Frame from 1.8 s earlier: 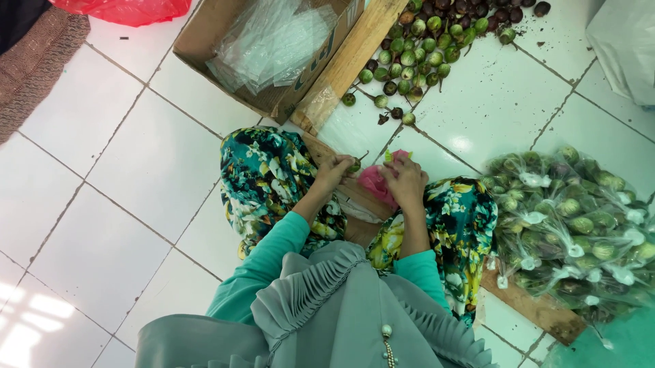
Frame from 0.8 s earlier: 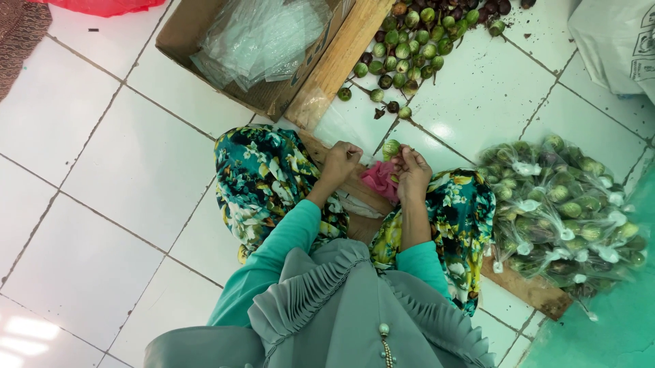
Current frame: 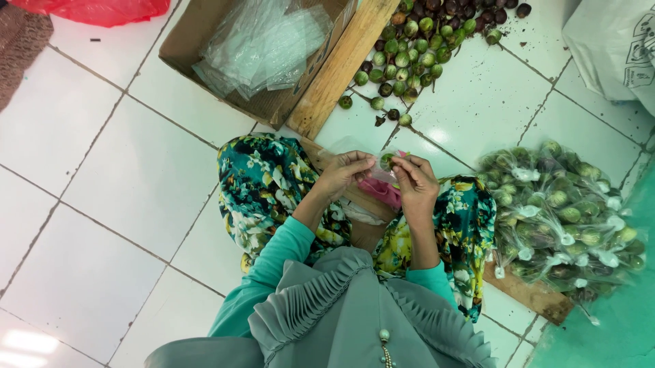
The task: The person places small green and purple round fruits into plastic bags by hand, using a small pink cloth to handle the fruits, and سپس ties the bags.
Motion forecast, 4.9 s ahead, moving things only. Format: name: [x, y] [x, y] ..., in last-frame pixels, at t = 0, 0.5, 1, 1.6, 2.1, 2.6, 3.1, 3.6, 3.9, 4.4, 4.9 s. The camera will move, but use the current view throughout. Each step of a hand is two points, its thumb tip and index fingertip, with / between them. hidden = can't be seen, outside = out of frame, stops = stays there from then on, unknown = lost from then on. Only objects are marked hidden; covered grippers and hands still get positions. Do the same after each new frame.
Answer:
small pink cloth: [381, 190] [381, 190] [392, 177] [385, 175] [446, 145] [453, 159] [443, 168] [418, 172] [400, 173] [385, 180] [378, 196]
small clear plastic bag: [366, 164] [343, 139] [312, 115] [306, 115] [306, 115] [306, 115] [306, 115] [306, 115] [306, 115] [306, 115] [299, 115]
round green fruit with stem: [387, 160] [357, 149] [336, 130] stops
round green fruit with stem: hidden hidden hidden [348, 82] [383, 145] [389, 158] [374, 156] [368, 172] [361, 175] [348, 178] [340, 161]
left hand: [372, 163]/[375, 160] [321, 125]/[324, 123] [296, 105]/[286, 92] [356, 89]/[346, 75] [398, 154]/[390, 140] [406, 165]/[400, 158] [387, 167]/[382, 154] [388, 188]/[377, 173] [377, 184]/[372, 176] [354, 190]/[348, 164] [300, 138]/[287, 125]
right hand: [398, 165]/[397, 155] [383, 151]/[382, 136] [382, 192]/[372, 174] [385, 184]/[375, 171] [433, 152]/[441, 138] [445, 146]/[436, 156] [432, 165]/[435, 162] [391, 162]/[395, 168] [369, 168]/[384, 177] [385, 170]/[398, 161] [346, 154]/[342, 156]

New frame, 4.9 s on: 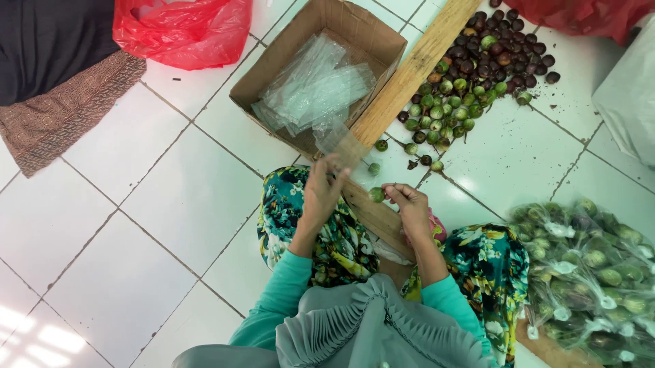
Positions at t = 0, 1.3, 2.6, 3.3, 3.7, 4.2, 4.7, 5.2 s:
small pink cloth: [436, 228] [436, 228] [553, 189] [545, 186] [532, 183] [514, 175] [464, 206] [460, 205]
round green fruit with stem: [377, 194] [363, 172] stops
round green fruit with stem: hidden hidden hidden hidden hidden [450, 178] [440, 195] [412, 203]
left hand: [348, 168]/[337, 157] [339, 147]/[335, 146] [408, 158]/[412, 156] [464, 83]/[464, 77] [443, 113]/[444, 105] [459, 179]/[458, 175] [443, 197]/[440, 192] [415, 192]/[415, 197]
right hand: [388, 187]/[384, 189] [404, 166]/[403, 161] [499, 196]/[509, 181] [499, 192]/[508, 175] [496, 189]/[506, 173] [472, 182]/[487, 165] [448, 203]/[449, 197] [475, 195]/[469, 201]

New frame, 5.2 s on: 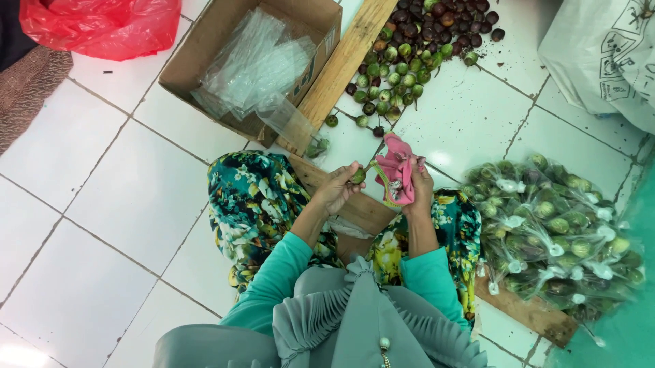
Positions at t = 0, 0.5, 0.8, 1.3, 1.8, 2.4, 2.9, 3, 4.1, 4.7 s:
small pink cloth: [396, 171] [381, 191] [378, 200] stops
small clear plastic bag: [293, 127] [293, 127] [293, 127] [288, 125] [298, 136] [335, 150] [343, 151] [344, 161] [358, 189] [344, 178]
round green fruit with stem: [357, 176] [343, 189] [332, 186] [300, 136] hidden hidden hidden hidden hidden hidden
left hand: [357, 164]/[360, 169] [347, 174]/[347, 183] [334, 172]/[339, 178] [259, 133]/[256, 117] [278, 129]/[278, 128] [321, 140]/[322, 137] [342, 184]/[331, 132] [351, 198]/[350, 154] [352, 222]/[357, 207] [351, 212]/[354, 204]
right hand: [412, 159]/[408, 166] [365, 184]/[377, 178] [345, 182]/[339, 176] [311, 132]/[310, 129] [290, 115]/[294, 118] [339, 158]/[346, 151] [329, 164]/[344, 165] [339, 167]/[353, 171] [353, 175]/[360, 166] [390, 147]/[401, 120]

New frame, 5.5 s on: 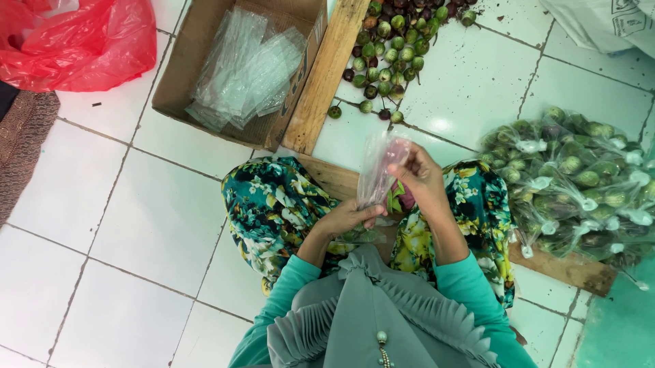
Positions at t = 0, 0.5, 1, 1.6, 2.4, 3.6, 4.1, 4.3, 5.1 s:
small pink cloth: [397, 176] [397, 176] [384, 170] [395, 165] stops
small clear plastic bag: [377, 180] [385, 183] [355, 173] [371, 180] [378, 185] [385, 178] [375, 176] [380, 178] [384, 179]
left hand: [385, 205]/[373, 225] [386, 206]/[371, 229] [365, 191]/[362, 212] [382, 201]/[366, 225] [369, 194]/[383, 219] [380, 198]/[376, 220] [366, 191]/[366, 212] [372, 193]/[368, 214] [387, 191]/[380, 203]
right hand: [388, 166]/[397, 145] [407, 146]/[406, 144] [388, 184]/[389, 179] [372, 171]/[375, 171] [391, 149]/[397, 156] [370, 186]/[374, 176] [413, 154]/[412, 149] [387, 177]/[387, 179] [389, 175]/[388, 178]

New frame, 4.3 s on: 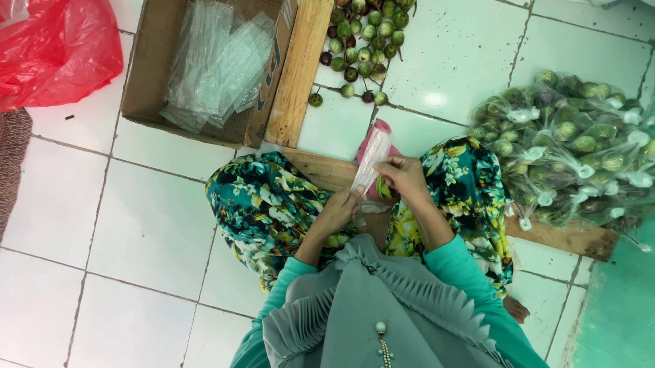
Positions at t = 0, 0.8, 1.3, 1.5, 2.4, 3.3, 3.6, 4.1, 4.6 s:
small clear plastic bag: [368, 168] [372, 168] [374, 171] [373, 172] [373, 179] [368, 173] [335, 164] [339, 163] [344, 168]
left hand: [361, 184]/[360, 206] [375, 182]/[370, 194] [370, 187]/[367, 209] [370, 187]/[369, 211] [364, 180]/[373, 207] [363, 182]/[365, 199] [332, 169]/[343, 181] [340, 158]/[345, 170] [343, 163]/[352, 157]
right hand: [376, 165]/[376, 167] [377, 163]/[377, 166] [365, 182]/[364, 175] [380, 158]/[382, 164] [383, 156]/[385, 152] [379, 138]/[380, 142] [370, 154]/[380, 139] [353, 151]/[335, 135] [353, 158]/[357, 168]

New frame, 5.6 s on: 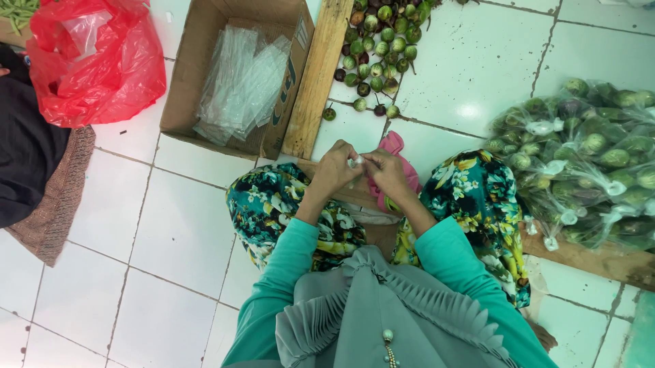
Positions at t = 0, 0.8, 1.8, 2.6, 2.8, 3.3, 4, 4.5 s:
small pink cloth: [395, 171] [395, 171] [395, 171] [395, 171] [395, 171] [395, 171] [385, 167] [339, 175]
small clear plastic bag: [355, 164] [353, 163] [384, 161] outside [649, 160] [543, 127] hidden hidden
left hand: [361, 163]/[355, 162] [352, 157]/[351, 156] [374, 160]/[383, 144] [604, 164]/[615, 145] [607, 160]/[621, 143] [498, 121]/[511, 107] [376, 180]/[379, 172] [246, 92]/[247, 84]
right hand: [364, 161]/[359, 158] [362, 164]/[358, 137] [388, 145]/[384, 136] outside outside [556, 134]/[552, 113] [403, 179]/[399, 175] [295, 125]/[292, 112]

